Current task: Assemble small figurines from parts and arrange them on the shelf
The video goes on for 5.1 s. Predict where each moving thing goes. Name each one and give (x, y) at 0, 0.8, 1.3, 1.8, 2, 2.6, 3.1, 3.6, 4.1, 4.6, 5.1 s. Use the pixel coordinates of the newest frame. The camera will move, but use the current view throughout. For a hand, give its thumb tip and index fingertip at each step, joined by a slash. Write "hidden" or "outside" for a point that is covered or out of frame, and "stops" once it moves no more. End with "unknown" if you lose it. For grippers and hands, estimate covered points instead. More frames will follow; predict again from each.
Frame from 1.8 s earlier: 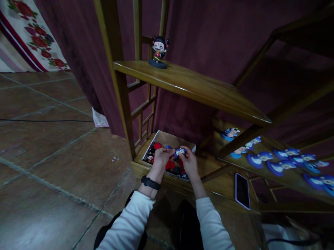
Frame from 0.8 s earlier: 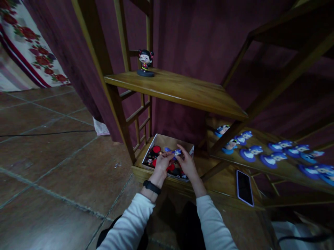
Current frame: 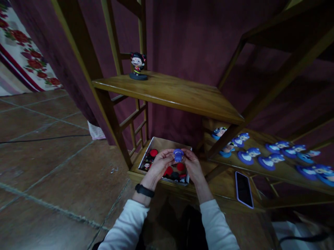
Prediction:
small blue and white figurine: (178, 155) (175, 157) (174, 155) (177, 158) (177, 158) (176, 158) (176, 157) (175, 158) (176, 158) (181, 173) (181, 216)
left hand: (175, 156)/(175, 152) (174, 156)/(172, 155) (174, 158)/(172, 155) (178, 164)/(175, 157) (177, 165)/(175, 158) (176, 162)/(173, 158) (176, 161)/(173, 158) (176, 160)/(174, 158) (175, 160)/(173, 158) (180, 175)/(178, 169) (181, 220)/(179, 206)
right hand: (182, 157)/(182, 151) (179, 158)/(179, 155) (176, 158)/(176, 154) (177, 162)/(177, 159) (177, 163)/(177, 160) (176, 161)/(177, 159) (178, 160)/(178, 158) (178, 160)/(178, 158) (180, 160)/(179, 157) (186, 175)/(185, 167) (189, 223)/(187, 208)

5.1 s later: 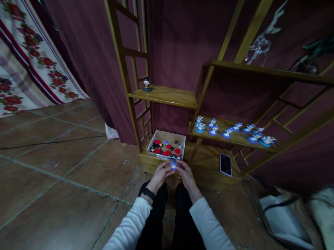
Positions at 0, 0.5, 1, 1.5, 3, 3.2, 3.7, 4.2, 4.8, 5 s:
small blue and white figurine: (173, 165) (171, 166) (171, 167) (176, 169) (176, 173) (175, 173) (176, 173) (174, 168) stops
left hand: (173, 167)/(173, 162) (170, 167)/(169, 166) (171, 167)/(169, 166) (176, 173)/(174, 169) (177, 175)/(174, 172) (177, 177)/(174, 172) (175, 176)/(173, 172) (174, 170)/(172, 169) (176, 172)/(174, 169) (177, 171)/(174, 169)
right hand: (178, 166)/(177, 162) (174, 167)/(173, 164) (174, 169)/(174, 166) (175, 173)/(175, 170) (176, 176)/(178, 170) (176, 176)/(178, 172) (175, 176)/(177, 171) (177, 170)/(177, 169) stops

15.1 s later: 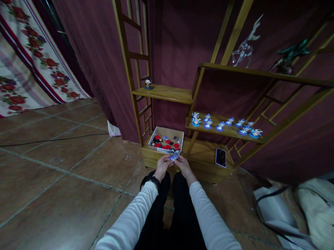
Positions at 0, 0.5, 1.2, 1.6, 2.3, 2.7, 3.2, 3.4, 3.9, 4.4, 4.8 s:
small blue and white figurine: (174, 157) (172, 159) (172, 159) (173, 159) (177, 161) (180, 160) (179, 160) (176, 161) (174, 159) stops
right hand: (174, 161)/(174, 157) (173, 162)/(173, 158) (174, 160)/(173, 158) (173, 162)/(173, 158) (178, 164)/(178, 160) (181, 163)/(181, 159) (180, 162)/(180, 160) (178, 162)/(178, 160) (176, 161)/(176, 159) stops

